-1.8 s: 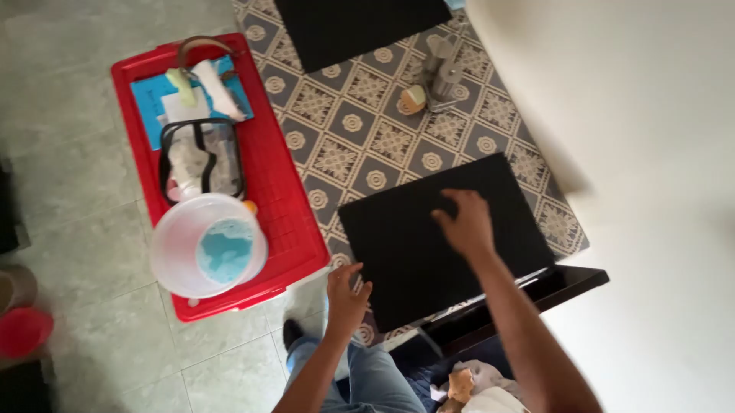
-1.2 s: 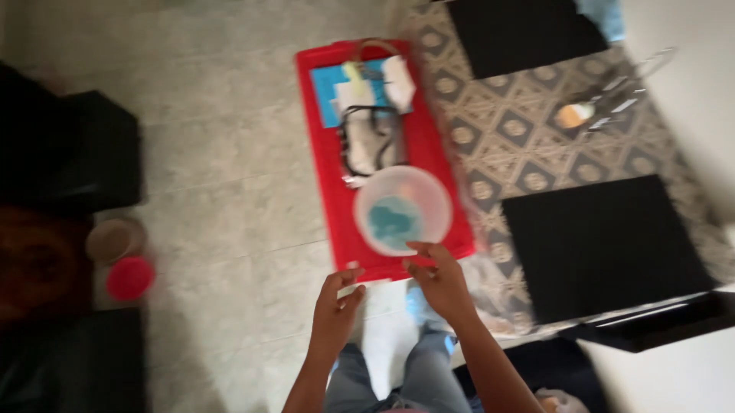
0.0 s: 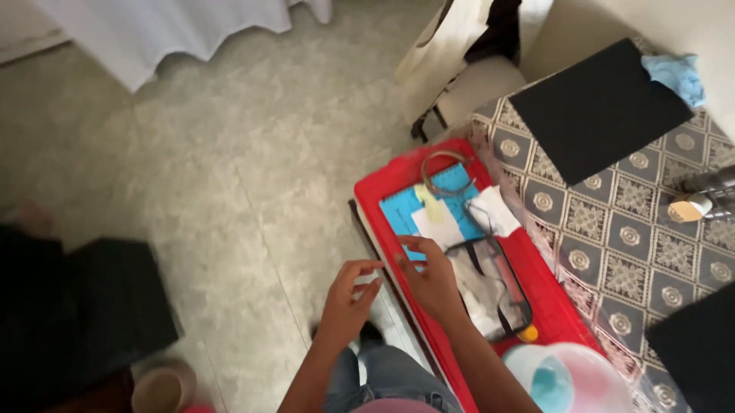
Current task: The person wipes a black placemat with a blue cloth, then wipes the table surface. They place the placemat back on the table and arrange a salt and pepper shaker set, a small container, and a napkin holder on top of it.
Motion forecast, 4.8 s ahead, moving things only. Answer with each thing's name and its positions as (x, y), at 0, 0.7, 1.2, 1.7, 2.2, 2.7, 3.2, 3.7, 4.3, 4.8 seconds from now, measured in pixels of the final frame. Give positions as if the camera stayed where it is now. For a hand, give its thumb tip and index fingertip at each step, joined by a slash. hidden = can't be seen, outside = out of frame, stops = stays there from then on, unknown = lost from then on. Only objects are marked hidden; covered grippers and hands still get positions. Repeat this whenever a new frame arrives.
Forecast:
light blue cloth: (676, 77) (676, 77) (676, 77) (676, 77) (676, 77) (669, 74) (584, 94) (605, 80) (581, 83) (599, 88)
left hand: (379, 278)/(384, 265) (334, 33)/(344, 32) outside outside (660, 33)/(692, 14) (683, 40)/(692, 29) (616, 74)/(631, 74) (636, 58)/(659, 59) (616, 62)/(624, 71) (632, 67)/(642, 76)
right hand: (400, 256)/(399, 240) (376, 45)/(389, 40) outside (553, 31)/(564, 33) (623, 65)/(642, 80) (625, 74)/(646, 90) (622, 79)/(642, 95) stops

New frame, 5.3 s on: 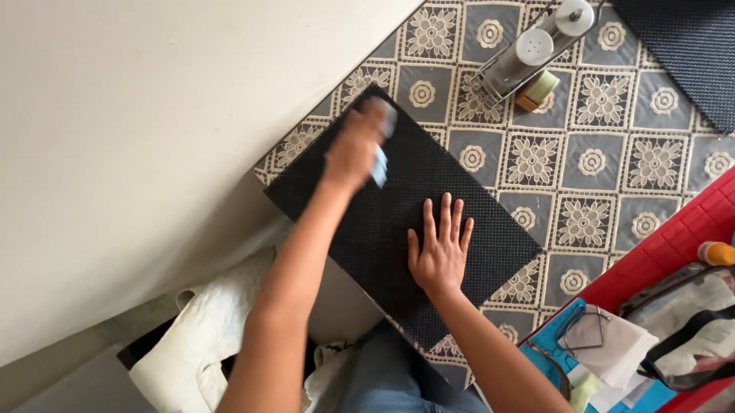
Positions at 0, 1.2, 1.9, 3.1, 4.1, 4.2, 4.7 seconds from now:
light blue cloth: (376, 143) (274, 201) (394, 252) (372, 246) (325, 210) (354, 247) (367, 244)
left hand: (372, 136)/(389, 106) (265, 198)/(270, 175) (386, 260)/(389, 231) (455, 304)/(454, 267) (434, 265)/(434, 249) (434, 262)/(434, 256) (431, 259)/(432, 248)
right hand: (409, 234)/(428, 201) (406, 239)/(423, 207) (407, 243)/(422, 204) (356, 250)/(370, 254) (314, 210)/(331, 213) (334, 256)/(343, 251) (357, 254)/(355, 251)

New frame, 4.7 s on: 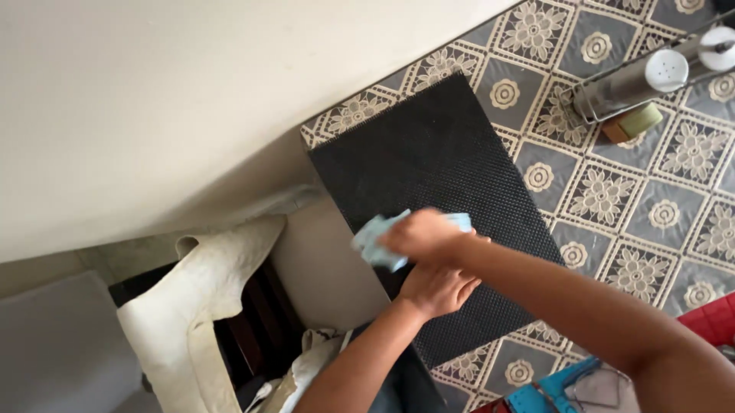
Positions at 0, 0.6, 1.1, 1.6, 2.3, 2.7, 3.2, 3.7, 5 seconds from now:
black woven placemat: (441, 216) (441, 216) (441, 216) (441, 216) (441, 216) (443, 214) (485, 221) (506, 222) (512, 232)
light blue cloth: (400, 237) (417, 208) (411, 184) (475, 192) (439, 208) (536, 244) (594, 259) (594, 259) (591, 198)
left hand: (479, 272)/(480, 260) (483, 275)/(493, 254) (484, 278)/(496, 255) (438, 203)/(453, 209) (448, 164)/(463, 148) (455, 168)/(464, 149) (460, 186)/(466, 164) (473, 194)/(478, 171) (471, 197)/(481, 174)
right hand: (393, 246)/(391, 242) (415, 216)/(421, 213) (417, 186)/(425, 193) (457, 198)/(486, 190) (426, 221)/(428, 220) (531, 254)/(526, 255) (588, 270)/(585, 276) (577, 268)/(581, 270) (580, 206)/(581, 210)

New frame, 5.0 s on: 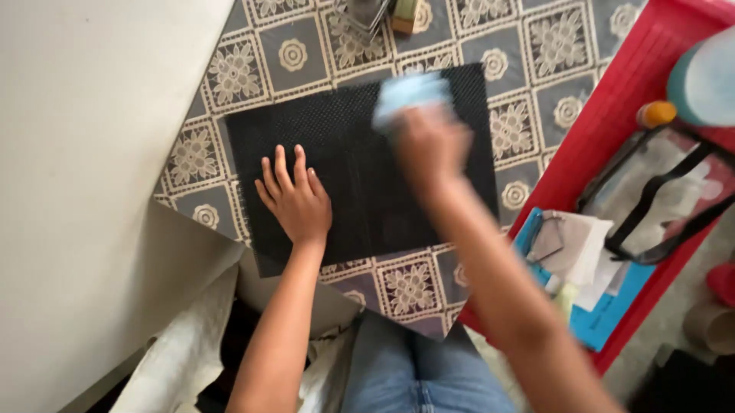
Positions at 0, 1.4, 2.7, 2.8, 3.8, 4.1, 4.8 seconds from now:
light blue cloth: (412, 102) (384, 165) (243, 133) (307, 138) (287, 225) (294, 211) (362, 189)
left hand: (309, 171)/(300, 148) (331, 170)/(317, 149) (260, 145)/(255, 123) (301, 144)/(297, 121) (289, 236)/(287, 221) (280, 219)/(275, 199) (296, 205)/(289, 180)
right hand: (408, 115)/(413, 117) (417, 160)/(415, 140) (427, 166)/(430, 135) (427, 167)/(430, 137) (426, 170)/(426, 141) (425, 172)/(426, 143) (365, 212)/(354, 190)

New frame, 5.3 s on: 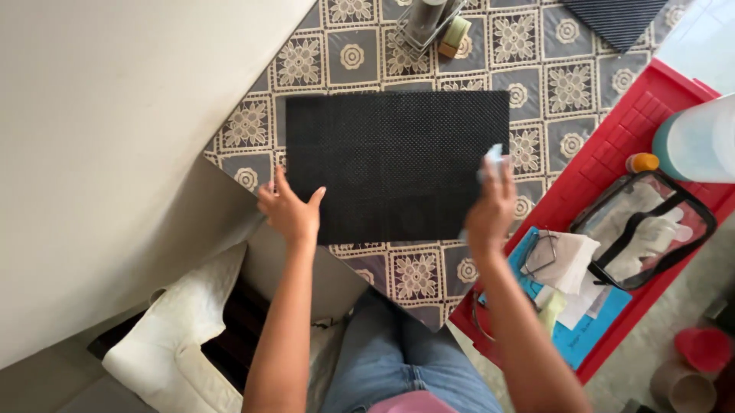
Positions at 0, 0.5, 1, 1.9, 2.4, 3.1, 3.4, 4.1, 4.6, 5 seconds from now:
black woven placemat: (397, 168) (415, 168) (444, 168) (373, 181) (381, 178) stops
light blue cloth: (491, 170) (368, 220) (367, 257) (511, 263) (392, 199) (364, 183) (469, 155) (450, 151) (436, 139) (303, 84)
left hand: (321, 191)/(277, 169) (327, 210)/(311, 210) (358, 233)/(362, 211) (373, 248)/(402, 235) (339, 193)/(346, 174) (328, 182)/(333, 162) (328, 177)/(335, 158) (327, 177)/(334, 159) (450, 174)/(458, 147) (308, 106)/(307, 85)
right hand: (492, 188)/(485, 160) (351, 199)/(377, 181) (333, 189)/(358, 202) (462, 219)/(467, 206) (392, 202)/(402, 189) (364, 200)/(352, 184) (470, 172)/(471, 147) (449, 166)/(445, 139) (466, 179)/(471, 153) (471, 175)/(472, 147)

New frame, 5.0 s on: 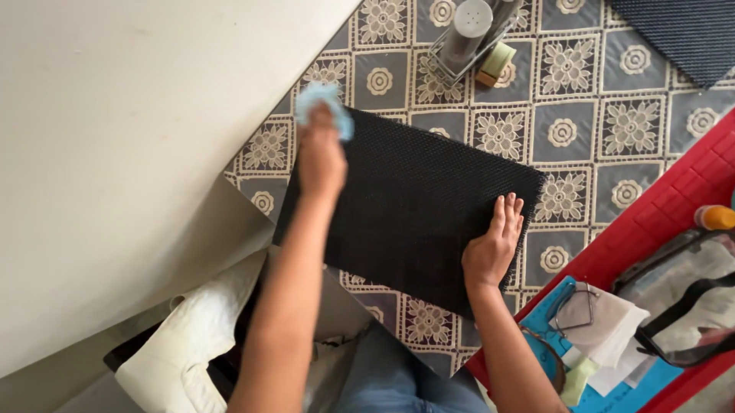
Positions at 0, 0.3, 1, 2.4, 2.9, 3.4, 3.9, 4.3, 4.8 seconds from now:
light blue cloth: (323, 111) (464, 193) (454, 203) (298, 190) (403, 246) (463, 253) (412, 214) (482, 186) (432, 191)
left hand: (326, 136)/(327, 114) (447, 213)/(465, 189) (436, 216)/(456, 194) (289, 206)/(293, 184) (342, 222)/(341, 198) (324, 214)/(324, 190) (370, 215)/(372, 191) stops
right hand: (498, 226)/(502, 197) (498, 224)/(502, 195) (496, 222)/(501, 195) (497, 227)/(502, 200) (489, 234)/(505, 204) (452, 270)/(458, 241) (406, 234)/(393, 212) (484, 202)/(479, 177) (478, 187)/(472, 162)

